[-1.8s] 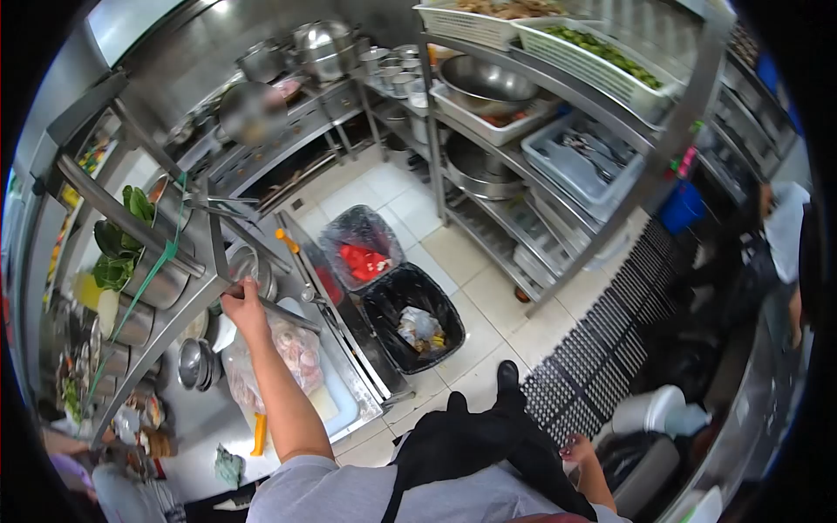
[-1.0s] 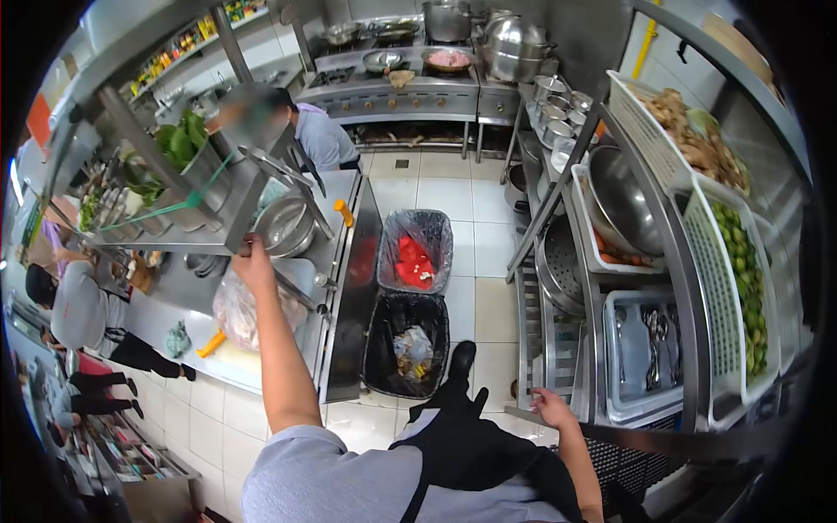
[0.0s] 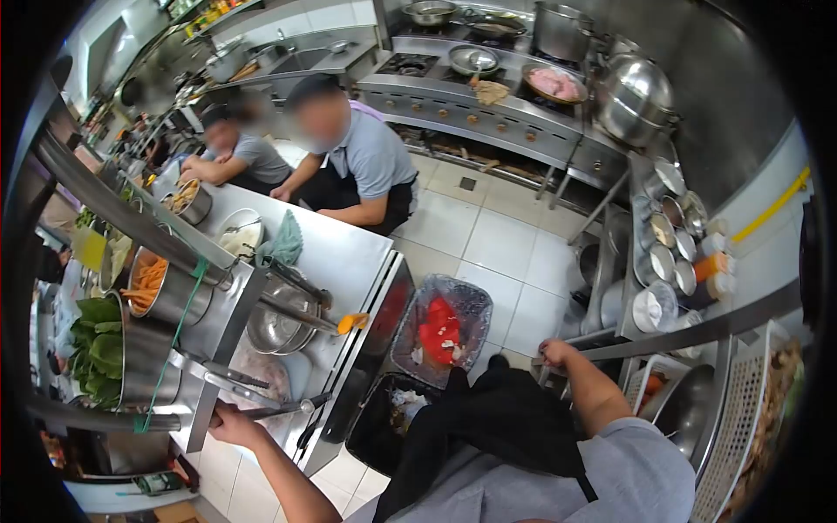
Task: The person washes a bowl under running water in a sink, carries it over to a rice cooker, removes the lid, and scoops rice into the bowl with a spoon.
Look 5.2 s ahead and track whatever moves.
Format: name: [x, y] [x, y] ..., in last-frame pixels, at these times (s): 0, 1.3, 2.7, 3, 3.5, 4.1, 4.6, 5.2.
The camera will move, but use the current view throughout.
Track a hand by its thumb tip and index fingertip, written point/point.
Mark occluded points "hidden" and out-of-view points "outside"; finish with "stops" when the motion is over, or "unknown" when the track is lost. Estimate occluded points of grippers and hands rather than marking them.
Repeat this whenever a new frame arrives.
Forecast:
left hand: [209, 399]/[219, 407] [450, 325]/[443, 319] [468, 184]/[456, 176] [450, 195]/[440, 187] [396, 147]/[394, 141] [437, 188]/[431, 191] [487, 187]/[491, 201] [485, 109]/[480, 116]
right hand: [540, 359]/[535, 349] [482, 212]/[461, 208] [496, 159]/[486, 164] [508, 145]/[501, 151] [408, 111]/[398, 117] [367, 125]/[356, 126] stops

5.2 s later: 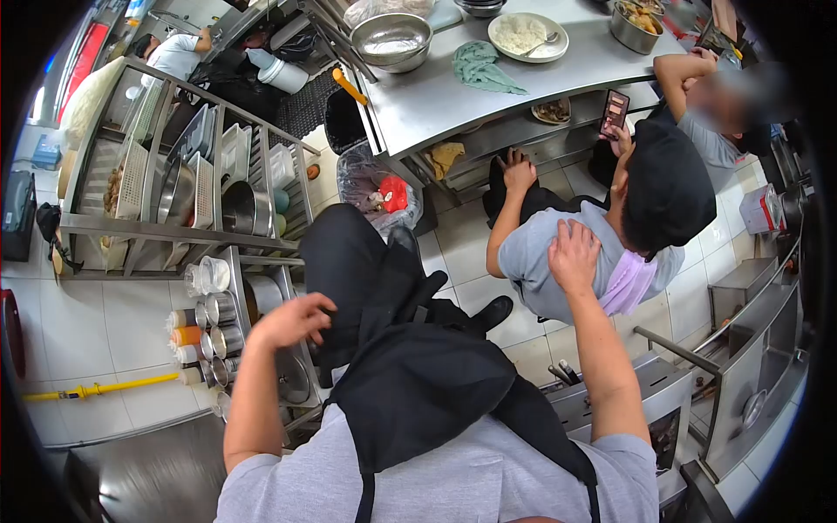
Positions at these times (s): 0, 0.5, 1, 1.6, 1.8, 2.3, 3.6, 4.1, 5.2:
left hand: [321, 320]/[331, 311] [314, 261]/[311, 251] [321, 192]/[308, 201] [322, 168]/[329, 174] [330, 168]/[341, 174] [329, 173]/[340, 174] [334, 171]/[341, 172] [342, 166]/[348, 171] [360, 150]/[363, 161]
right hand: [558, 242]/[564, 222] [566, 265]/[576, 244] [588, 277]/[601, 258] [590, 284]/[597, 267] [591, 286]/[598, 269] [589, 286]/[597, 270] [588, 277]/[594, 261] stops

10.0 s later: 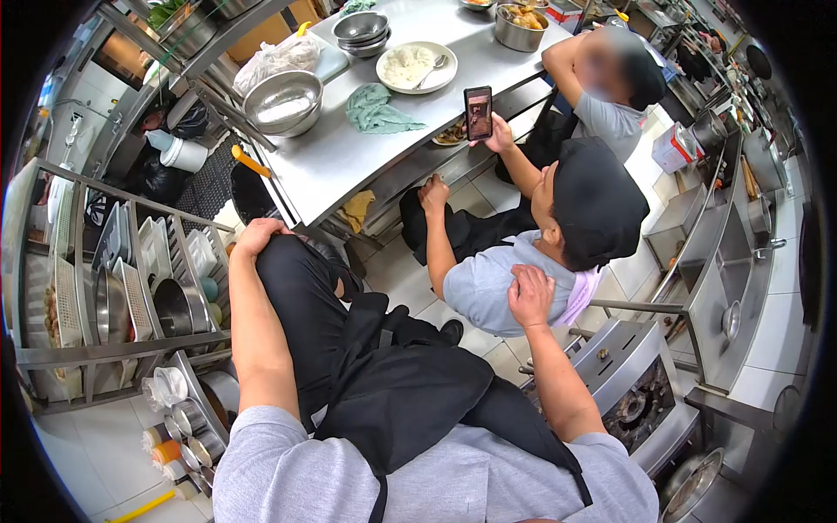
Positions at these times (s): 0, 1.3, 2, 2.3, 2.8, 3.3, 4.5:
left hand: [279, 224]/[286, 233] [282, 221]/[288, 229] [295, 210]/[299, 218] [289, 204]/[293, 208] [287, 203]/[289, 206] [315, 302]/[316, 291] [280, 244]/[280, 239]
right hand: [516, 283]/[515, 272] [523, 285]/[522, 276] [528, 285]/[529, 275] [525, 285]/[527, 275] [526, 283]/[525, 274] [521, 284]/[521, 273] [490, 254]/[489, 244]

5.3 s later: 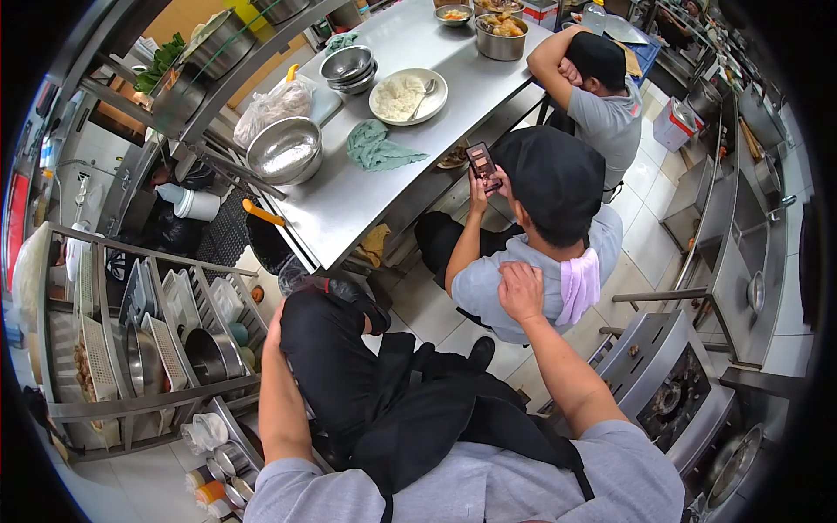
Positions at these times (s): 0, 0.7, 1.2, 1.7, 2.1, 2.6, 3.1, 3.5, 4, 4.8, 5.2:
left hand: [284, 297]/[305, 295] [340, 453]/[355, 443] [354, 457]/[369, 446] [355, 451]/[372, 442] [334, 415]/[354, 408] [284, 383]/[306, 363] [482, 365]/[488, 353] [592, 348]/[606, 343] [577, 319]/[584, 315] [617, 308]/[607, 301] [685, 283]/[684, 286]
right hand: [505, 282]/[503, 272] [505, 286]/[501, 275] [505, 287]/[502, 274] [505, 291]/[500, 279] [505, 288]/[501, 276] [510, 285]/[509, 276] [557, 332]/[551, 329] [539, 462]/[541, 453] [519, 480]/[516, 479] [578, 466]/[583, 457] [680, 378]/[679, 369]

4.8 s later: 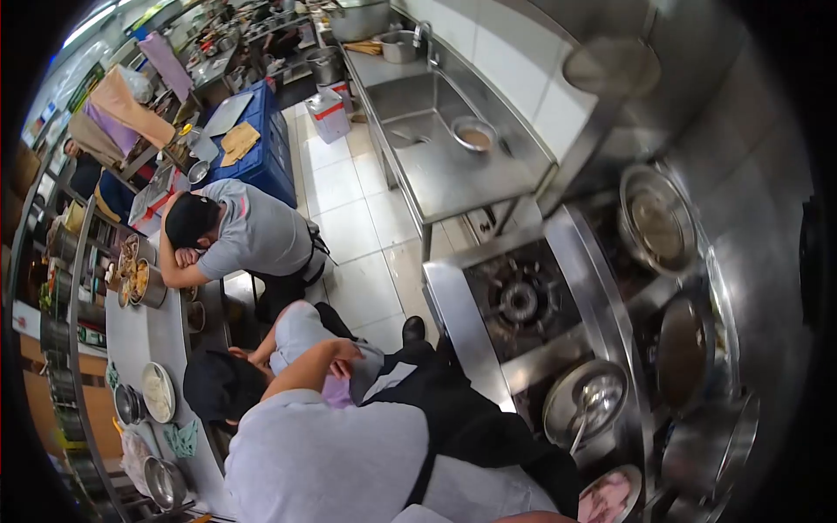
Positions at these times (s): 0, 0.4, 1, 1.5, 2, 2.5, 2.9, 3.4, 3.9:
left hand: [365, 359]/[361, 358] [398, 251]/[405, 248] [326, 244]/[331, 244] [273, 177]/[276, 178] [267, 176]/[269, 179] [254, 117]/[256, 119] [233, 57]/[233, 57] [225, 65]/[220, 64] [226, 64]/[220, 64]
right hand: [510, 443]/[507, 432] [478, 315]/[473, 306] [421, 237]/[418, 233] [350, 130]/[350, 130] [325, 85]/[326, 87] [332, 89]/[336, 93] [321, 74]/[323, 76] [294, 29]/[294, 31] [296, 38]/[295, 42]

